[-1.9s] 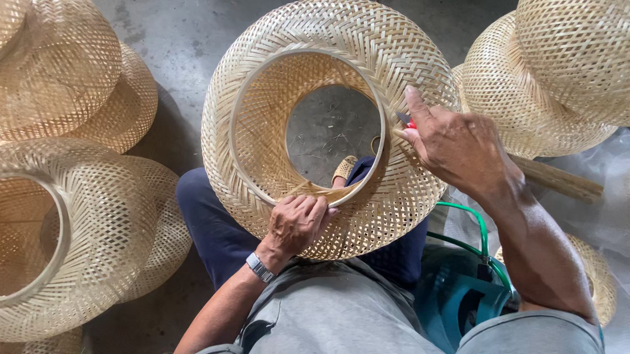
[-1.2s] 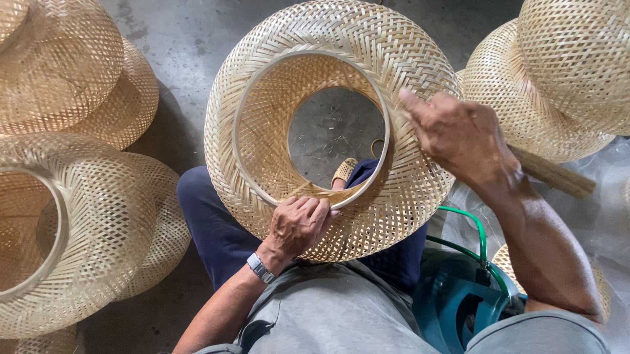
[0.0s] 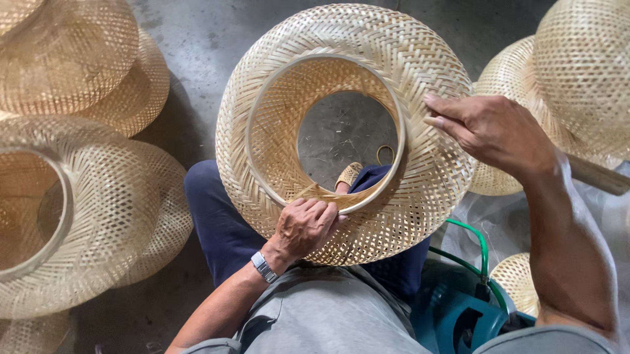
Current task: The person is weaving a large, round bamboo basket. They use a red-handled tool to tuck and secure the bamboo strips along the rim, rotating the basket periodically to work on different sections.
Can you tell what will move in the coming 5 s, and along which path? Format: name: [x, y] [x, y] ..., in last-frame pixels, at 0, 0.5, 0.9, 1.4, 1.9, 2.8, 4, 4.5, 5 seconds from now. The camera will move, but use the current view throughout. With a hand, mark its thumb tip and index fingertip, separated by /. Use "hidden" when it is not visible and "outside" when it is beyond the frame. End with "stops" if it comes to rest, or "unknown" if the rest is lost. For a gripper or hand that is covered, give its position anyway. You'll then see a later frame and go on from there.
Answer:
round woven bamboo basket: [346, 135] [350, 136] [349, 138] [350, 139] [353, 140] [352, 139] [351, 139] [371, 135] [380, 117]
red knife with long wooden handle: [532, 149] [557, 141] [526, 99] [521, 89] [544, 85] [546, 118] [536, 116] [515, 181] [504, 215]
left hand: [344, 217]/[332, 211] [346, 220]/[336, 212] [347, 222]/[335, 213] [346, 225]/[336, 214] [346, 225]/[337, 215] [347, 225]/[333, 216] [345, 222]/[331, 217] [362, 224]/[345, 221] [363, 211]/[345, 208]
right hand: [432, 122]/[428, 103] [475, 78]/[481, 52] [423, 88]/[422, 56] [416, 83]/[411, 57] [458, 24]/[463, 1] [469, 85]/[469, 61] [440, 80]/[441, 53] [518, 94]/[517, 79] [497, 151]/[488, 153]

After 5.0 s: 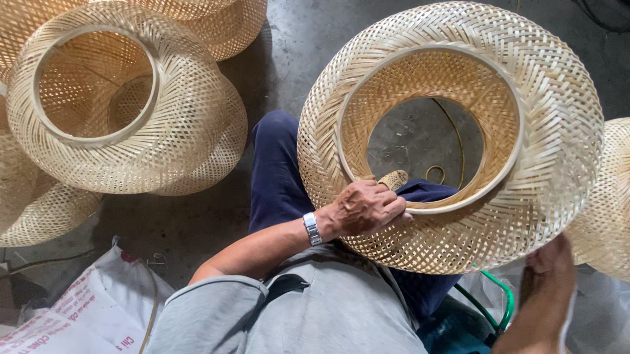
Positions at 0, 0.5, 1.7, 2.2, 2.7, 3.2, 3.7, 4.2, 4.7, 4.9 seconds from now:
round woven bamboo basket: [450, 138] [445, 136] [432, 112] [396, 109] [386, 116] [385, 119] [408, 111] [402, 106] [427, 97] [428, 104]
red knife with long wooden handle: [529, 278] [486, 280] [455, 214] [448, 196] [448, 190] [446, 190] [435, 163] [431, 158] [426, 172] [429, 174]
left hand: [409, 219]/[391, 209] [419, 192]/[400, 186] [363, 82]/[381, 95] [335, 90]/[353, 99] [329, 94]/[346, 103] [341, 110]/[349, 108] [325, 102]/[324, 83] [372, 181]/[379, 184] [375, 137]/[381, 128] [386, 119]/[399, 109]
right hand: [547, 215]/[537, 213] [512, 224]/[507, 230] [483, 171]/[454, 171] [459, 155]/[441, 152] [449, 146]/[436, 143] [446, 145]/[436, 139] [448, 116]/[441, 112] [443, 116]/[444, 113] [449, 135]/[447, 116] [453, 138]/[448, 121]

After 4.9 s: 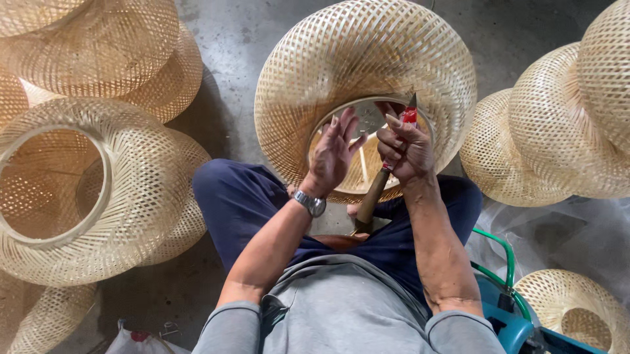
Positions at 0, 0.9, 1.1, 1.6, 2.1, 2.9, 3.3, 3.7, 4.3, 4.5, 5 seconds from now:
round woven bamboo basket: [365, 98] [334, 78] [339, 89] [366, 110] [375, 122] [383, 115] [374, 122] [375, 117] [371, 116] [370, 114] [363, 116]
red knife with long wooden handle: [389, 162] [471, 194] [471, 202] [465, 234] [460, 241] [493, 237] [491, 224] [487, 224] [476, 224] [474, 224] [461, 224]
left hand: [334, 123]/[346, 109] [332, 61]/[350, 67] [330, 44]/[344, 53] [372, 69]/[381, 62] [362, 77]/[371, 71] [366, 73]/[379, 54] [345, 63]/[359, 57] [342, 56]/[357, 52] [326, 58]/[342, 53] [324, 58]/[341, 50] [316, 53]/[332, 51]
right hand: [398, 122]/[389, 108] [470, 149]/[476, 135] [472, 158]/[480, 130] [453, 194]/[470, 161] [436, 196]/[471, 169] [500, 190]/[514, 164] [488, 191]/[495, 166] [480, 189]/[492, 162] [463, 195]/[473, 167] [460, 194]/[471, 168] [447, 194]/[459, 166]

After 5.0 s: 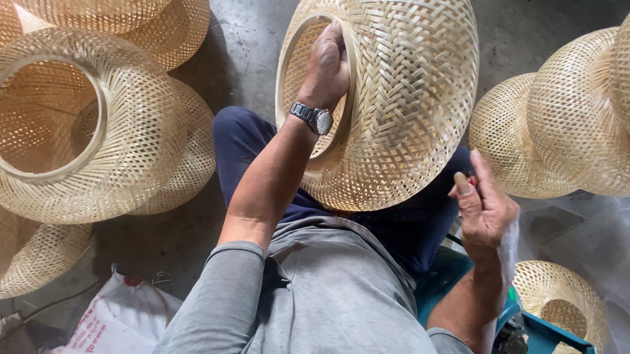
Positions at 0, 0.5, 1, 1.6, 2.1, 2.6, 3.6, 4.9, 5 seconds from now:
red knife with long wooden handle: [470, 211] [460, 209] [449, 205] [470, 209] [500, 164] [505, 159] [495, 161] [502, 163] [502, 162]
left hand: [335, 19]/[353, 18] [318, 22]/[341, 37] [336, 33]/[365, 28] [351, 35]/[382, 37] [383, 57]/[382, 53] [386, 64]/[383, 59] [390, 67]/[385, 63] [364, 58]/[367, 55] [364, 58]/[367, 56]
right hand: [459, 180]/[475, 152] [459, 167]/[464, 150] [442, 162]/[464, 140] [500, 148]/[502, 132] [474, 127]/[487, 103] [443, 102]/[468, 69] [434, 98]/[442, 66] [424, 120]/[448, 74] [420, 120]/[446, 75]

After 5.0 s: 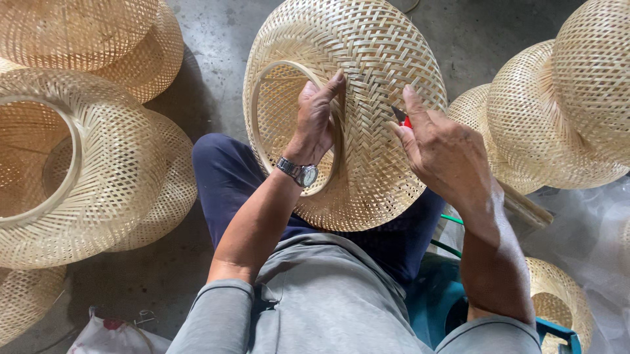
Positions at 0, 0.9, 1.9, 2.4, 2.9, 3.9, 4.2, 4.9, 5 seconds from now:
round woven bamboo basket: [345, 113] [345, 113] [343, 110] [345, 110] [344, 111] [327, 101] [313, 91] stops
red knife with long wooden handle: [471, 165] [468, 165] [471, 157] [508, 151] [477, 172] [438, 182] [410, 183] [414, 189] [413, 189]
left hand: [336, 75]/[338, 73] [341, 74]/[342, 73] [330, 69]/[335, 76] [335, 71]/[343, 73] [335, 72]/[339, 76] [289, 78]/[302, 71] [294, 92]/[297, 70] [300, 90]/[308, 77] [301, 91]/[308, 77]
right hand: [393, 131]/[412, 88] [392, 132]/[405, 91] [406, 103]/[412, 69] [463, 98]/[486, 64] [398, 133]/[419, 90] [398, 152]/[411, 115] [375, 154]/[403, 107] [376, 149]/[405, 104] [375, 149]/[399, 105]

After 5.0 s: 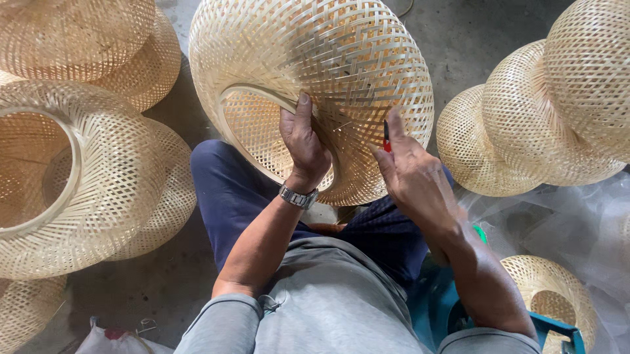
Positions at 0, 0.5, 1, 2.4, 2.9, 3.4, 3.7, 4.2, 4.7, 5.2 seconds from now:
round woven bamboo basket: [311, 93] [317, 98] [319, 101] [323, 100] [309, 91] [308, 84] [315, 87] [317, 96] [318, 96] [329, 103]
red knife with long wooden handle: [414, 192] [415, 197] [473, 168] [432, 211] [430, 210] [406, 195] [407, 196] [453, 200] [433, 188] [445, 190]
left hand: [302, 97]/[308, 84] [304, 96]/[308, 80] [303, 97]/[307, 81] [309, 104]/[317, 92] [313, 100]/[315, 81] [318, 94]/[321, 77] [313, 90]/[320, 79] [300, 87]/[305, 72] [300, 87]/[306, 74] [328, 99]/[330, 82]
right hand: [375, 153]/[398, 109] [379, 160]/[388, 119] [474, 115]/[491, 84] [400, 165]/[423, 121] [398, 166]/[422, 124] [389, 153]/[407, 124] [395, 158]/[411, 130] [438, 149]/[463, 119] [406, 154]/[416, 123] [389, 160]/[406, 109]

